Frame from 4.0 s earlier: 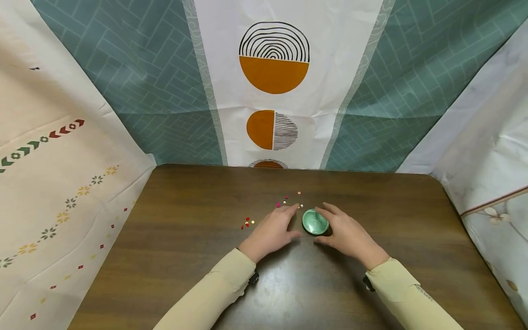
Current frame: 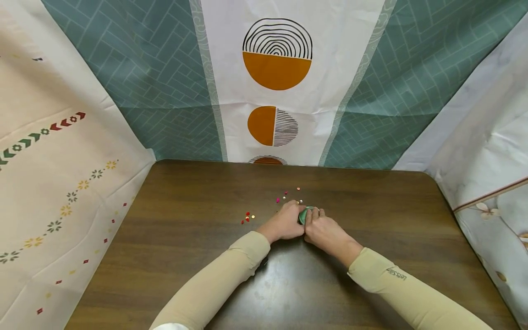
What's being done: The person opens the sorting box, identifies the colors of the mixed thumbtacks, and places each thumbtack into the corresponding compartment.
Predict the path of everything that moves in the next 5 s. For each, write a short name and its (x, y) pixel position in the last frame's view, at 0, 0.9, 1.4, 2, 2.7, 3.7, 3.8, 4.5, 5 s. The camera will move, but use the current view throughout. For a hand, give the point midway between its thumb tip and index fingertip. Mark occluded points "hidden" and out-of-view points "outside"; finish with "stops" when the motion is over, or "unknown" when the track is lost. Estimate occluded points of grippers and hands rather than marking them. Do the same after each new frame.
round green box with clear hinged lid: (305, 216) (307, 218) (313, 220) stops
left hand: (304, 220) (307, 223) (307, 224) (307, 225) (306, 224) (307, 222) (307, 222) (262, 197) (247, 214)
right hand: (304, 221) (309, 219) (310, 225) (313, 206) (312, 197) (318, 221) stops

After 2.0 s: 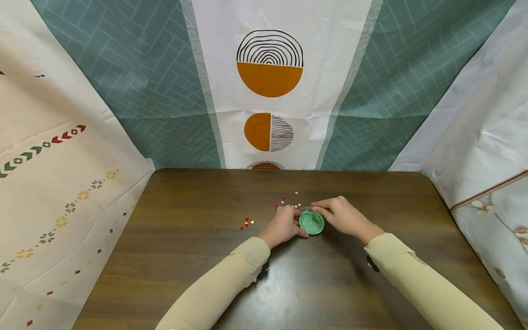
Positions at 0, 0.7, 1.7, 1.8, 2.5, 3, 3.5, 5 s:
red thumbtack: (248, 219) (248, 219) (248, 219) (248, 219) (248, 219) (247, 219) (247, 218) (306, 219)
left hand: (305, 228) (304, 227) (305, 224) (305, 225) (260, 201) (245, 218) (245, 219) (304, 219)
right hand: (310, 209) (309, 200) (316, 224) (314, 224) stops

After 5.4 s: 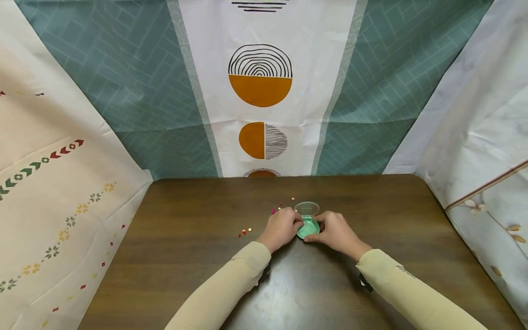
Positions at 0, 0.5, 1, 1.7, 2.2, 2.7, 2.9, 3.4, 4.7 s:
pale yellow thumbtack: (249, 229) (249, 229) (249, 229) (249, 229) (248, 228) (246, 227) (246, 227) (252, 221) (302, 224)
left hand: (301, 223) (264, 206) (240, 228) (248, 231) (245, 228) (241, 228) (239, 226) (251, 219) (301, 225)

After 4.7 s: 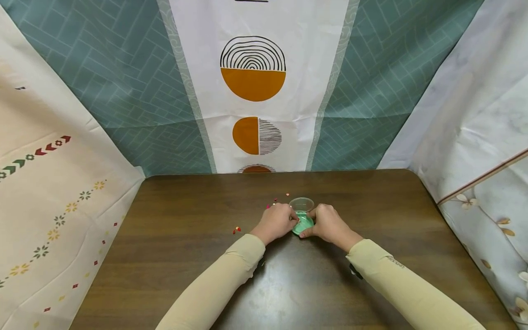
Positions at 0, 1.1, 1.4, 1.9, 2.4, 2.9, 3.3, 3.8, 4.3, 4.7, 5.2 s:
red thumbtack: (233, 232) (233, 232) (233, 232) (233, 232) (233, 230) (233, 230) (233, 229) (238, 219) (264, 210) (286, 214) (295, 222)
left hand: (296, 221) (254, 203) (233, 210) (233, 236) (234, 234) (231, 234) (232, 233) (235, 222) (263, 211) (284, 215) (290, 225)

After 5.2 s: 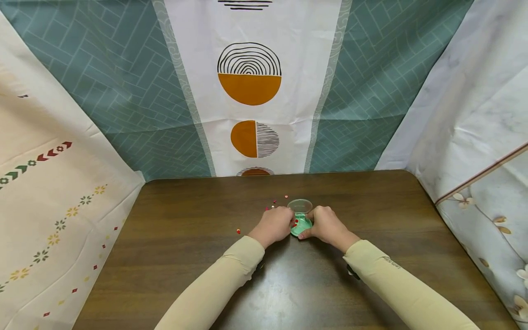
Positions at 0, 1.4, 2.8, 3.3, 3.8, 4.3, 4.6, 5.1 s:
red thumbtack: (239, 233) (239, 233) (237, 229) (237, 226) (240, 217) (265, 210) (286, 213) (295, 221)
left hand: (288, 226) (243, 208) (235, 230) (235, 228) (238, 218) (264, 209) (284, 216) (287, 225)

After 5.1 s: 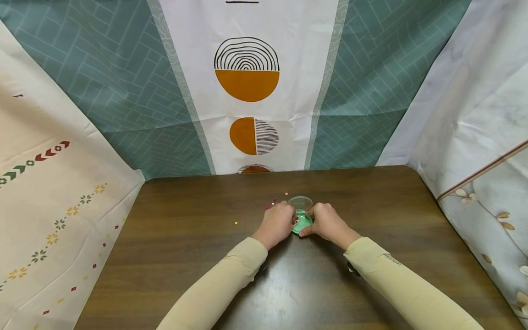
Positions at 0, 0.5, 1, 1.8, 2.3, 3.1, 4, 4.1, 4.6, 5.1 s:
orange thumbtack: (236, 223) (236, 223) (236, 223) (236, 223) (236, 223) (235, 222) (236, 225) (236, 225) (243, 225) (272, 218)
left hand: (287, 223) (288, 223) (275, 208) (229, 211) (232, 222) (233, 224) (230, 228) (231, 229) (238, 229) (270, 223)

